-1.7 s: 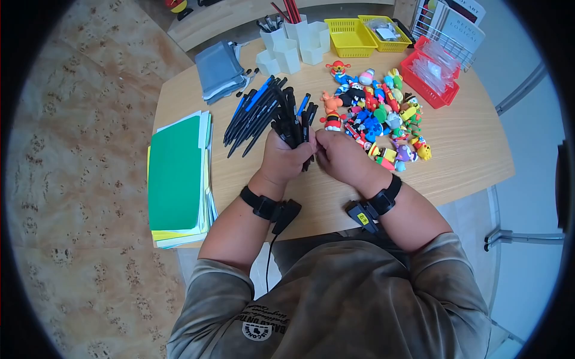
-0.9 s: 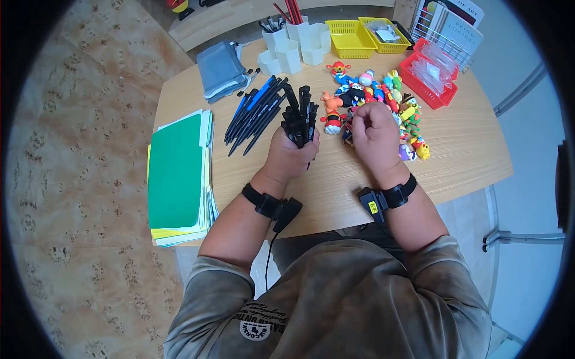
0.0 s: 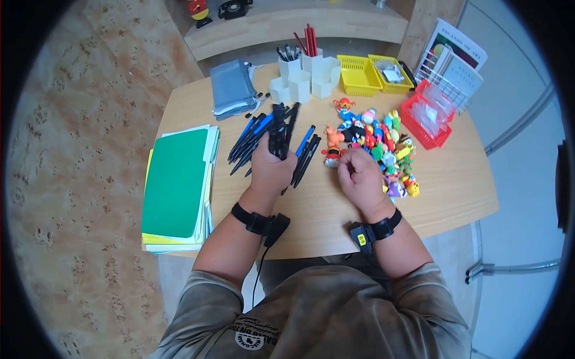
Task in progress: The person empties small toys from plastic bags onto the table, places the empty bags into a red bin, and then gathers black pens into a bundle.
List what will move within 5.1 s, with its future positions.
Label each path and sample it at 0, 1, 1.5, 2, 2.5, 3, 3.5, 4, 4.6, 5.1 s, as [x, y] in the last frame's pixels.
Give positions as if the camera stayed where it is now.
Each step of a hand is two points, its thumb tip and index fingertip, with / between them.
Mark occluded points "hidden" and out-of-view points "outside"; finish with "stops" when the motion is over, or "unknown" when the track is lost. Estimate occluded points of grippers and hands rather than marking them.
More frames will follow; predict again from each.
bundle of black pens: [280, 135] [294, 139] [292, 139] [278, 136] [286, 140] [287, 144] [277, 158] stops
clear pen with black cap: hidden hidden hidden [251, 70] [251, 70] [251, 70] [251, 70] hidden hidden [273, 34]
left hand: [291, 151]/[288, 143] [290, 151]/[282, 136] [292, 152]/[284, 139] [285, 146]/[279, 135] [287, 159]/[277, 147] [293, 160]/[278, 149] [273, 114]/[263, 110] [267, 74]/[265, 74] [271, 76]/[271, 76] [270, 33]/[270, 36]
right hand: [342, 163]/[344, 163] [325, 47]/[329, 46] [315, 43]/[312, 40] [335, 150]/[336, 144] [340, 212]/[340, 209] [346, 219]/[347, 216] [349, 240]/[341, 229] [345, 234]/[328, 220] [344, 227]/[334, 218] [343, 224]/[333, 216]

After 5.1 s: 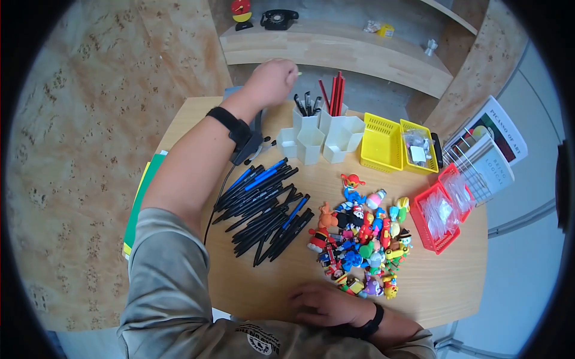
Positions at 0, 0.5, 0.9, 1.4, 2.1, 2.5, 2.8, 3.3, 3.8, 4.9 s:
bundle of black pens: [262, 224] [262, 224] [262, 224] [274, 220] [265, 215] [234, 221] [287, 253] [321, 281] [320, 248] [290, 216]
left hand: [291, 75]/[291, 78] [333, 106]/[344, 101] [341, 119]/[352, 111] [279, 239]/[267, 212] [262, 233]/[254, 223] [257, 245]/[246, 236] [295, 274]/[294, 264] [334, 299]/[337, 288] [327, 274]/[336, 262] [303, 233]/[300, 228]
right hand: [300, 316]/[294, 306] [301, 316]/[296, 308] [301, 317]/[299, 309] [303, 319]/[298, 310] [300, 318]/[297, 309] [298, 315]/[296, 306] [303, 298]/[304, 281] [308, 298]/[312, 276] [314, 299]/[331, 257] [292, 324]/[298, 300]

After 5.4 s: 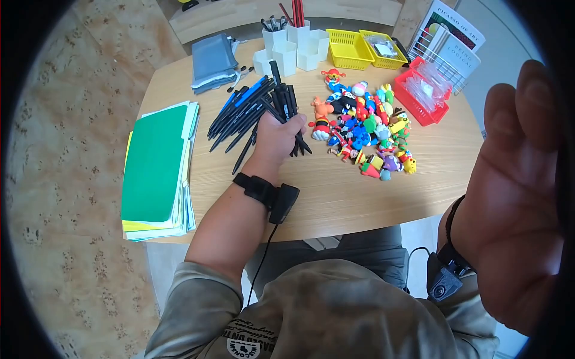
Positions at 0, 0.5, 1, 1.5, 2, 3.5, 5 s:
bundle of black pens: [285, 108] [286, 106] [287, 107] [287, 106] [288, 108] [315, 125] [329, 138]
left hand: [303, 117]/[300, 112] [303, 115]/[299, 111] [304, 119]/[298, 112] [306, 119]/[301, 112] [308, 121]/[303, 116] [321, 134]/[326, 126] [335, 155]/[342, 139]

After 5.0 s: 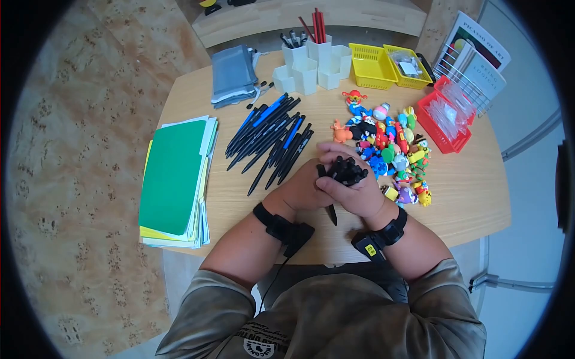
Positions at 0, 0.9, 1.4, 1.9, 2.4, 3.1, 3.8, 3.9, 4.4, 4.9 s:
bundle of black pens: [343, 172] [342, 183] [355, 162] [368, 160] [349, 19] [343, 34] [342, 43] stops
bundle of black pens: [263, 136] [263, 136] [263, 136] [263, 136] [263, 136] [263, 136] [263, 136] [263, 136] [263, 136] [277, 124]
left hand: [348, 189]/[357, 174] [300, 156]/[296, 150] [325, 163]/[329, 156] [325, 156]/[324, 146] [326, 153]/[323, 151] [331, 154]/[328, 154] [332, 154]/[327, 154] [331, 154]/[327, 155] [309, 139]/[308, 140] [271, 145]/[262, 133]
right hand: [324, 178]/[326, 162] [324, 189]/[331, 178] [339, 157]/[350, 148] [353, 148]/[367, 135] [336, 8]/[349, 6] [328, 26]/[340, 23] [340, 22]/[352, 17] [348, 35]/[355, 27] [322, 195]/[324, 180] [311, 206]/[310, 200]

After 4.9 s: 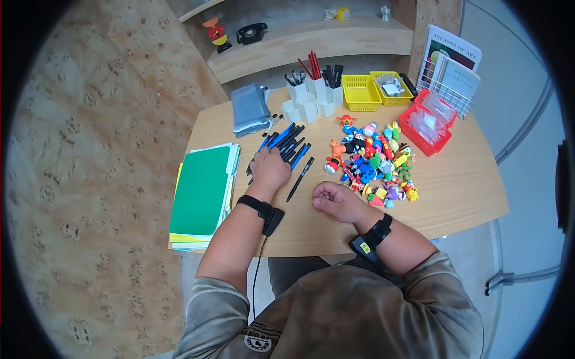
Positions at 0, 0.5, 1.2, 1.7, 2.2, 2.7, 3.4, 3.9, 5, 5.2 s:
bundle of black pens: [287, 147] [289, 145] [291, 148] [293, 150] [294, 151] [270, 122] [301, 184] [328, 186] stops
left hand: [283, 163]/[275, 154] [292, 164]/[279, 151] [296, 167]/[279, 151] [302, 174]/[284, 166] [293, 170]/[285, 162] [276, 141]/[265, 133] [318, 194]/[314, 189] [332, 200]/[339, 184] [329, 196]/[332, 182] [334, 202]/[335, 186]
right hand: [313, 203]/[313, 199] [317, 202]/[318, 201] [316, 205]/[318, 203] [316, 207]/[317, 204] [316, 207]/[319, 205] [316, 205]/[319, 204] [320, 201]/[320, 177] [324, 195]/[320, 184] [325, 187]/[323, 179] [322, 193]/[318, 185]

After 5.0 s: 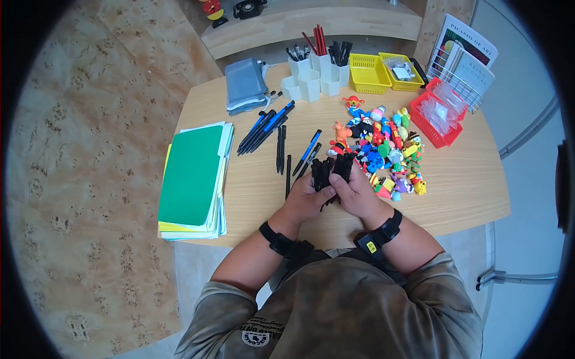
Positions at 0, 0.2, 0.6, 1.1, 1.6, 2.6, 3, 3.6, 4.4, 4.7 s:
bundle of black pens: [332, 173] [334, 173] [338, 176] [341, 178] [349, 173] [348, 166] [341, 169] [351, 172] [296, 45] [305, 53]
left hand: [334, 187]/[338, 170] [340, 193]/[341, 175] [341, 196]/[343, 180] [346, 202]/[346, 185] [293, 168]/[291, 160] [337, 186]/[340, 162] [348, 196]/[347, 166] [358, 203]/[363, 176] [314, 47]/[303, 44] [322, 56]/[310, 53]
right hand: [331, 176]/[329, 167] [327, 183]/[323, 174] [328, 183]/[326, 165] [328, 193]/[321, 178] [335, 175]/[332, 171] [334, 174]/[332, 159] [331, 177]/[332, 161] [333, 186]/[332, 165] [321, 201]/[316, 190] [320, 203]/[319, 189]

